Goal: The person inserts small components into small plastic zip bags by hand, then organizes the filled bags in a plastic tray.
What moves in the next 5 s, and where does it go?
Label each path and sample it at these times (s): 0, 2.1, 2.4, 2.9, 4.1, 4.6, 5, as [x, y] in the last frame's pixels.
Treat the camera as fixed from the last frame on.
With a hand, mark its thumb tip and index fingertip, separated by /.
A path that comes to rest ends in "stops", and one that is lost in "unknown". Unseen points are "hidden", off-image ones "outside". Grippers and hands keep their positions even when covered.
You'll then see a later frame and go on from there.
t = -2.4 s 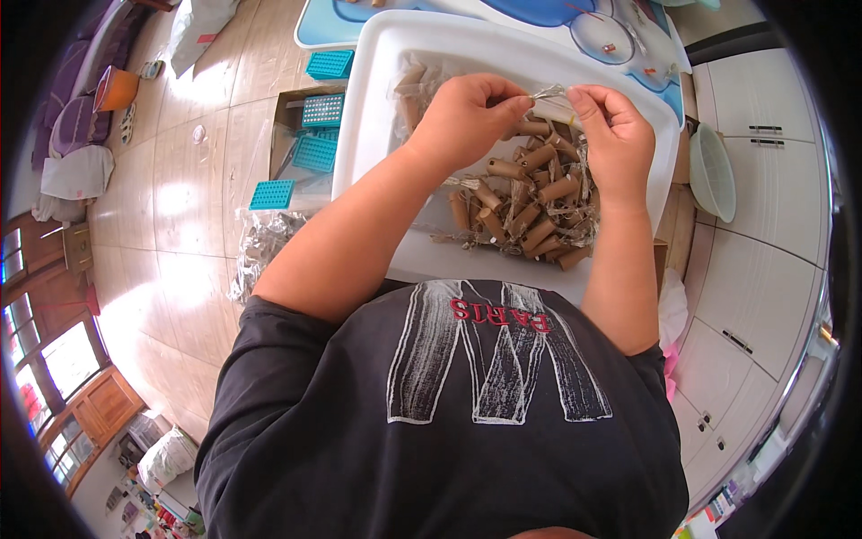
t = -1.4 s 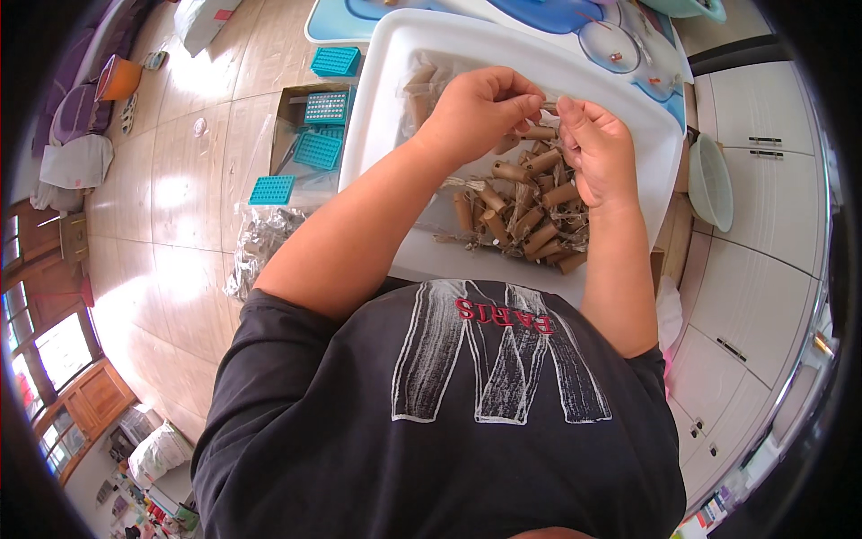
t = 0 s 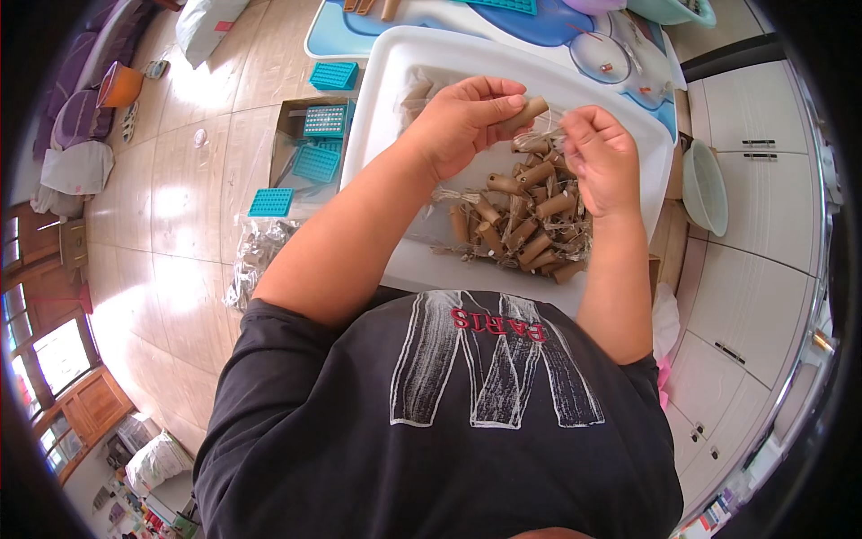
brown cylindrical component with wires: [525, 115] [604, 97] [591, 98] [537, 136] [495, 147] [510, 150] [506, 155]
small clear plastic bag: hidden [505, 114] [527, 127] [513, 149] [500, 153] [513, 149] [511, 157]
left hand: [517, 101]/[525, 94] [494, 109]/[485, 116] [504, 114]/[496, 119] [524, 146]/[516, 138] [507, 116]/[518, 123] [514, 116]/[522, 122] [518, 131]/[529, 130]
right hand: [577, 111]/[570, 121] [627, 111]/[628, 96] [608, 114]/[613, 95] [559, 131]/[552, 118] [519, 139]/[515, 134] [549, 117]/[546, 118] [531, 123]/[533, 115]

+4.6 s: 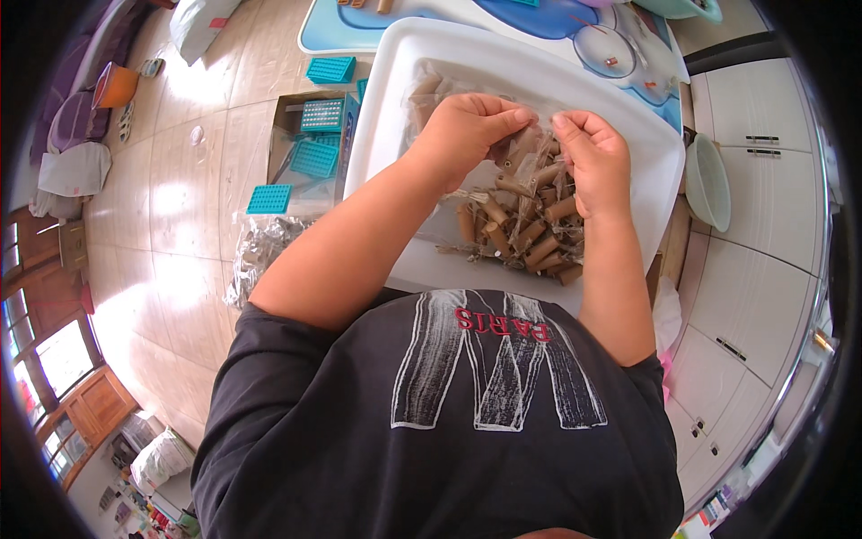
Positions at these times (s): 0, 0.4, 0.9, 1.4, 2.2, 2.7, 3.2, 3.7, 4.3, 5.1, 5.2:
brown cylindrical component with wires: [517, 148] [513, 154] [516, 147] [518, 136] [521, 137] [513, 134] [505, 118] stops
small clear plastic bag: [520, 148] [518, 156] [520, 145] [525, 132] [526, 135] [517, 131] [505, 118] stops
brown cylindrical component with wires: [562, 209] [562, 209] [562, 209] [562, 209] [562, 209] [562, 209] [562, 209] [569, 208] [521, 127] [535, 126] [531, 120]
left hand: [522, 114]/[529, 120] [526, 130]/[536, 128] [522, 123]/[533, 122] [515, 103]/[522, 103] [509, 99]/[520, 96] [504, 108]/[507, 105] [509, 181]/[522, 170] [565, 214]/[554, 180] [539, 115]/[527, 116] [551, 139]/[552, 133] [546, 123]/[548, 126]
right hand: [558, 116]/[555, 116] [540, 123]/[542, 114] [635, 105]/[623, 109] [557, 114]/[554, 116] [559, 113]/[556, 115] [544, 110]/[537, 118] [650, 101]/[627, 126] [647, 105]/[628, 131] [591, 112]/[579, 129] [611, 112]/[597, 112] [619, 116]/[603, 115]

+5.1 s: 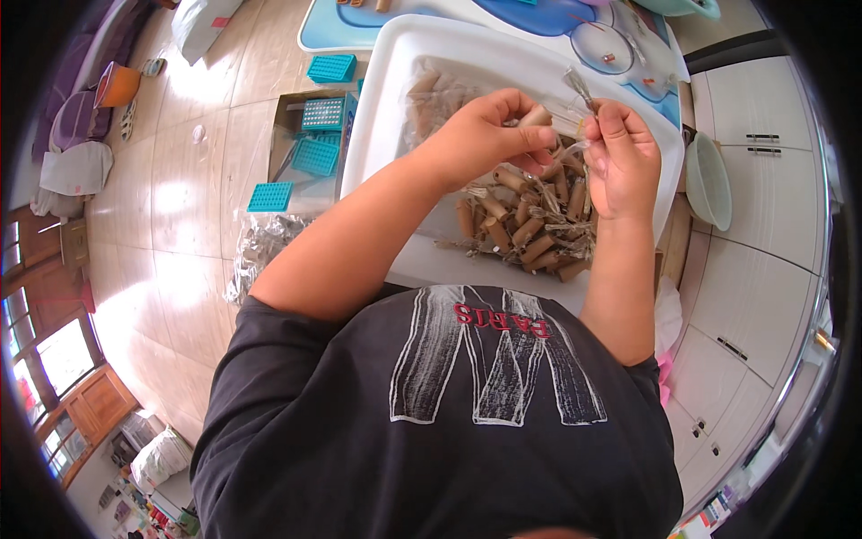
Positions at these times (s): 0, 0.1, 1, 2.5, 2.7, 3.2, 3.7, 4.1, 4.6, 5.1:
brown cylindrical component with wires: [533, 121] [530, 115] [539, 113] [657, 90] [629, 93] [629, 97] [661, 96] [663, 92] [594, 93] [568, 95]
left hand: [550, 134]/[551, 129] [545, 118]/[547, 122] [536, 121]/[534, 97] [521, 84]/[520, 75] [593, 120]/[592, 109] [593, 194]/[625, 162] [537, 110]/[514, 100] [525, 105]/[512, 94] [488, 87]/[477, 95] [497, 81]/[489, 84]
right hand: [610, 107]/[596, 108] [618, 111]/[602, 110] [556, 127]/[555, 108] [668, 114]/[658, 109] [640, 110]/[629, 115] [630, 113]/[616, 123] [663, 109]/[652, 99] [667, 112]/[649, 97] [610, 110]/[609, 90] [583, 108]/[582, 98]

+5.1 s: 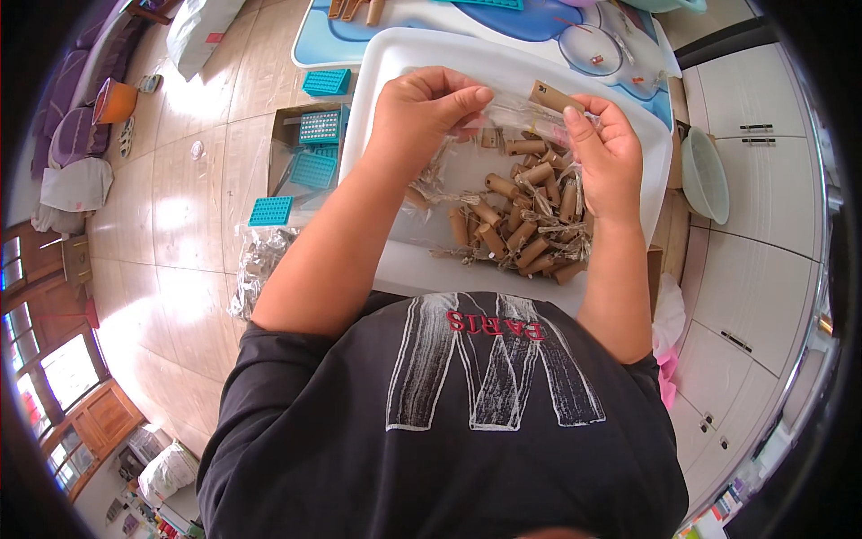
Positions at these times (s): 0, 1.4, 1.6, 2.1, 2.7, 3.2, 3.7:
brown cylindrical component with wires: [555, 100] [530, 125] [527, 140] [507, 149] [499, 155] [487, 158] [509, 134]
small clear plastic bag: [519, 116] [503, 127] [499, 148] [499, 161] [497, 155] [487, 155] [513, 127]
left hand: [485, 91]/[478, 94] [514, 138]/[503, 136] [517, 145]/[506, 145] [512, 138]/[515, 146] [499, 109]/[515, 114] [487, 102]/[502, 98] [500, 110]/[511, 122]
right hand: [571, 112]/[570, 101] [555, 124]/[551, 125] [551, 135]/[546, 132] [526, 140]/[524, 136] [524, 128]/[514, 119] [505, 153]/[499, 132] [531, 128]/[531, 109]

